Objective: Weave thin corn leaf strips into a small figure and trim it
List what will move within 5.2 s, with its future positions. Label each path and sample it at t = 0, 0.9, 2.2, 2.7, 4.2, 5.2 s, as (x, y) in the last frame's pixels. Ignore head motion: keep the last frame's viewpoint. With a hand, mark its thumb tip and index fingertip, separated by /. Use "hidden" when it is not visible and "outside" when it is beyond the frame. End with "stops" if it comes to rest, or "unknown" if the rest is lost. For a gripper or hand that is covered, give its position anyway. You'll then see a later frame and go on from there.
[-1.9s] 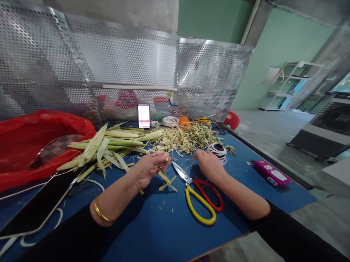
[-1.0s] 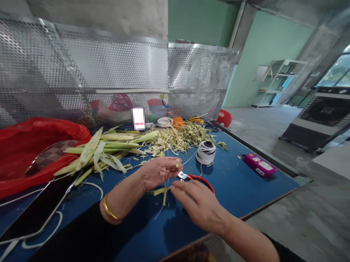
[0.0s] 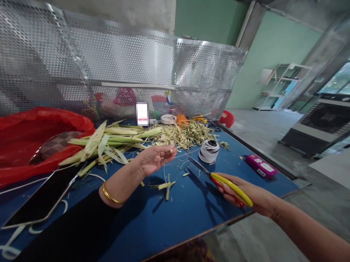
scissors with red and yellow handles: (220, 180) (218, 177) (196, 165) (193, 165) stops
small corn leaf knot: (172, 151) (170, 150) (155, 134) (155, 142) (167, 160) (182, 165)
length of thin white thread: (165, 169) (165, 168) (141, 170) (149, 161) (179, 173) (177, 176)
left hand: (172, 149)/(173, 146) (170, 148)/(172, 145) (154, 135)/(155, 130) (153, 141)/(154, 139) (170, 159)/(168, 159) (164, 193)/(169, 182)
right hand: (218, 184)/(211, 179) (220, 172)/(217, 181) (197, 168)/(198, 166) (148, 163)/(151, 165) (189, 166)/(187, 164) (183, 166)/(183, 170)

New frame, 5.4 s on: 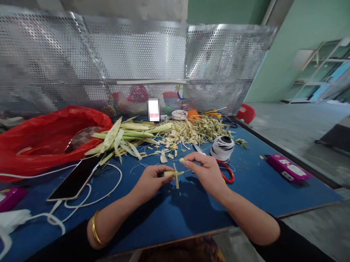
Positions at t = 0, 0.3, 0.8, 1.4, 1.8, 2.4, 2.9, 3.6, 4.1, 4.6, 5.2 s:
cross-shaped corn leaf figure: (176, 173) (160, 160) (161, 163) (163, 164) (163, 167) (163, 167) (165, 166) (163, 168) (160, 166) (162, 171) (163, 170)
small corn leaf knot: (182, 160) (168, 147) (165, 160) (165, 163) (163, 165) (163, 166) (166, 166) (164, 168) (160, 166) (162, 167) (164, 168)
left hand: (176, 177)/(178, 175) (163, 164)/(165, 162) (164, 167)/(165, 163) (167, 170)/(169, 164) (170, 174)/(171, 165) (167, 173)/(169, 165) (168, 175)/(172, 164) (167, 172)/(168, 169) (165, 168)/(165, 170) (166, 170)/(167, 174) (165, 169)/(166, 168)
right hand: (184, 160)/(184, 164) (170, 150)/(171, 153) (167, 160)/(167, 166) (167, 163)/(170, 165) (166, 165)/(170, 168) (167, 165)/(171, 167) (169, 166)/(174, 167) (166, 165)/(172, 171) (166, 169)/(168, 171) (168, 168)/(168, 170) (168, 166)/(170, 172)

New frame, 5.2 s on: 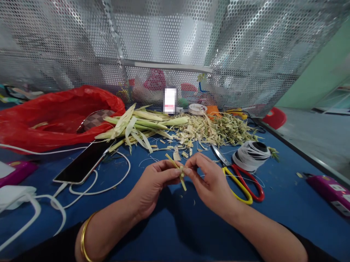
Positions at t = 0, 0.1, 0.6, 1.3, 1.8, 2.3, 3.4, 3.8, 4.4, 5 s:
cross-shaped corn leaf figure: (180, 171) (181, 172) (179, 171) (177, 180) (177, 179) (178, 178) (180, 169) (180, 172) (177, 174) (178, 169)
small corn leaf knot: (182, 169) (182, 170) (181, 171) (181, 177) (180, 177) (183, 177) (181, 167) hidden hidden hidden
left hand: (183, 170)/(183, 169) (182, 169)/(182, 169) (184, 166)/(181, 167) (180, 180)/(182, 177) (180, 181)/(181, 175) (181, 181)/(185, 172) (184, 170)/(182, 168) (184, 173)/(182, 173) (184, 170)/(181, 172) (184, 169)/(181, 169)
right hand: (187, 168)/(188, 175) (187, 167)/(188, 174) (186, 167)/(187, 174) (190, 173)/(188, 174) (199, 173)/(183, 171) (196, 178)/(187, 180) (190, 170)/(188, 175) (186, 172)/(188, 177) (189, 168)/(187, 175) (185, 170)/(186, 171)

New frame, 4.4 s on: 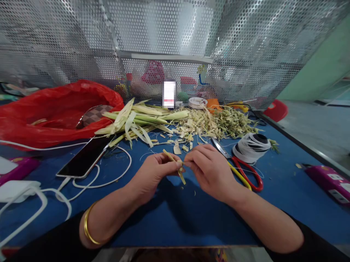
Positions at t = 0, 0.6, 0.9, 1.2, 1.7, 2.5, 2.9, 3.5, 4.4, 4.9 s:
cross-shaped corn leaf figure: (178, 166) (178, 161) (178, 164) (182, 159) (181, 163) (178, 161) (179, 162) (175, 162) (177, 157) (169, 156)
length of thin white thread: hidden hidden hidden hidden hidden hidden hidden (209, 154) (182, 152) (177, 156)
left hand: (184, 163)/(182, 164) (184, 161)/(181, 162) (182, 159)/(180, 161) (185, 161)/(186, 154) (188, 165)/(181, 160) (183, 164)/(183, 167) (182, 165)/(183, 166) (182, 159)/(178, 161) (182, 157)/(182, 157) (175, 152)/(172, 154)
right hand: (189, 160)/(187, 167) (185, 162)/(186, 163) (188, 162)/(182, 165) (193, 154)/(190, 160) (190, 157)/(190, 164) (183, 162)/(186, 167) (182, 162)/(188, 170) (217, 152)/(215, 155) (187, 153)/(185, 155) (186, 157)/(181, 161)

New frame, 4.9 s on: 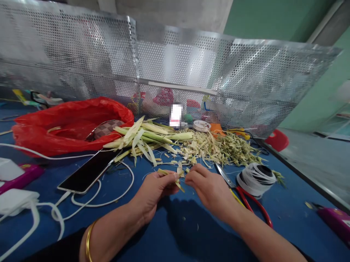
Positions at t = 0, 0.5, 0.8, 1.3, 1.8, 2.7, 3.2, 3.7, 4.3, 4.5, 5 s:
cross-shaped corn leaf figure: (175, 178) (180, 188) (182, 193) (178, 178) (177, 178) (185, 192) (180, 179) (176, 180) (180, 186) (183, 189) (186, 189)
left hand: (181, 176)/(178, 177) (187, 189)/(186, 193) (191, 195)/(189, 199) (184, 175)/(180, 178) (184, 175)/(182, 175) (194, 198)/(182, 186) (185, 178)/(183, 176) (185, 178)/(181, 177) (190, 190)/(182, 185) (190, 194)/(184, 188) (191, 193)/(186, 184)
right hand: (192, 181)/(186, 186) (188, 182)/(186, 187) (187, 184)/(190, 190) (184, 180)/(185, 188) (188, 183)/(183, 187) (185, 181)/(189, 183) (184, 179)/(187, 189) (189, 185)/(183, 191) (189, 181)/(187, 193) (187, 181)/(185, 187) (187, 177)/(185, 181)

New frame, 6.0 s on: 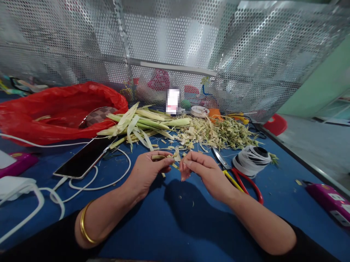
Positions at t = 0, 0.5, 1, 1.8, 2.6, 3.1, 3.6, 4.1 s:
cross-shaped corn leaf figure: (170, 160) (175, 169) (183, 176) (171, 159) (179, 168) (174, 162) stops
length of thin white thread: (178, 166) (180, 166) (186, 165) (177, 166) (186, 163) (184, 166) (183, 170) (181, 175)
left hand: (177, 159)/(172, 157) (181, 172)/(177, 171) (187, 181)/(183, 176) (176, 160)/(172, 156) (184, 170)/(182, 169) (179, 161)/(175, 159) (175, 160)/(174, 158) (172, 161)/(172, 157)
right hand: (184, 162)/(183, 171) (185, 163)/(186, 175) (190, 154)/(189, 158) (185, 173)/(184, 182) (188, 156)/(187, 160) (178, 167)/(182, 176) (179, 164)/(176, 156) (185, 163)/(186, 166)

